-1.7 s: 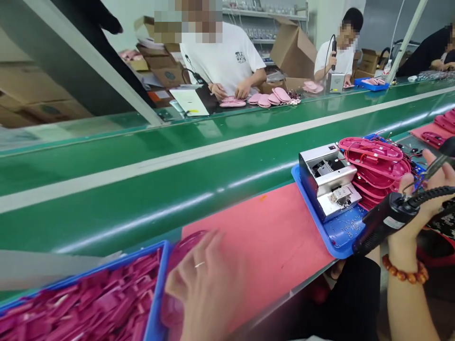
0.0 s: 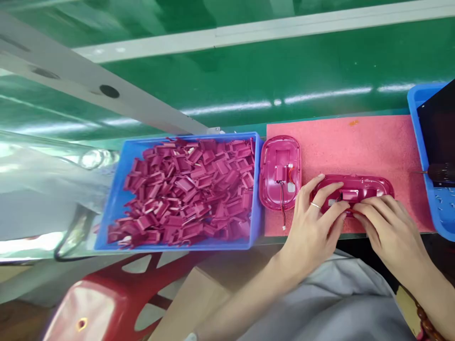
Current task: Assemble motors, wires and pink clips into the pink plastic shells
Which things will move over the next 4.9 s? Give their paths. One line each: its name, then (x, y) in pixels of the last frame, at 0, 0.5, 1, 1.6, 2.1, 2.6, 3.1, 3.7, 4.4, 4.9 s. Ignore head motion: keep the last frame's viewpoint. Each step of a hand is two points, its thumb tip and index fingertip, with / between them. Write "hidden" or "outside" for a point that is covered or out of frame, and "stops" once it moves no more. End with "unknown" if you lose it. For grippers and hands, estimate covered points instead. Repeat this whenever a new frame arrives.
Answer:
pink oval plastic shell: (352, 196) (351, 196) (351, 194) (364, 193) (363, 190) (356, 188) (342, 184) (354, 190) (364, 192) (368, 191)
small pink plastic clip: (350, 195) (350, 196) (350, 195) (364, 194) (363, 190) (360, 190) (359, 189) (358, 189) (379, 179) (381, 178)
left hand: (340, 212)/(349, 208) (339, 214)/(346, 215) (341, 213)/(348, 212) (348, 216)/(362, 209) (342, 194)/(349, 192) (341, 192)/(347, 191) (338, 189)/(349, 184) (345, 188)/(351, 189) (345, 190)/(352, 193) (359, 184)/(358, 193)
right hand: (360, 215)/(353, 211) (363, 218)/(357, 221) (362, 208)/(362, 212) (377, 208)/(374, 205) (374, 191)/(373, 188) (358, 192)/(358, 187) (354, 187)/(357, 193) (358, 195)/(356, 185) (372, 185)/(374, 175) (375, 180)/(381, 169)

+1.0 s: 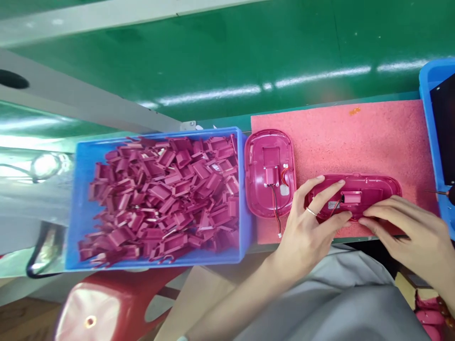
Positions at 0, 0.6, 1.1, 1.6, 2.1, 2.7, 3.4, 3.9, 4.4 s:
pink oval plastic shell: (353, 198) (369, 198) (368, 195) (360, 192) (344, 189) (357, 193) (368, 195) (372, 193) (386, 194)
small pink plastic clip: (352, 197) (368, 196) (367, 194) (364, 192) (363, 191) (361, 190) (386, 180) (387, 177) hidden
left hand: (342, 217)/(349, 216) (349, 220)/(366, 214) (343, 197)/(351, 195) (342, 194)/(348, 193) (339, 192)/(351, 185) (346, 190)/(354, 191) (346, 192)/(354, 195) (363, 186)/(360, 196) (376, 185)/(367, 201)
right hand: (366, 214)/(366, 217) (383, 214)/(379, 209) (380, 194)/(379, 192) (362, 194)/(361, 189) (357, 190)/(360, 196) (360, 197)/(359, 186) (378, 187)/(380, 176) (381, 180)/(387, 168) unknown

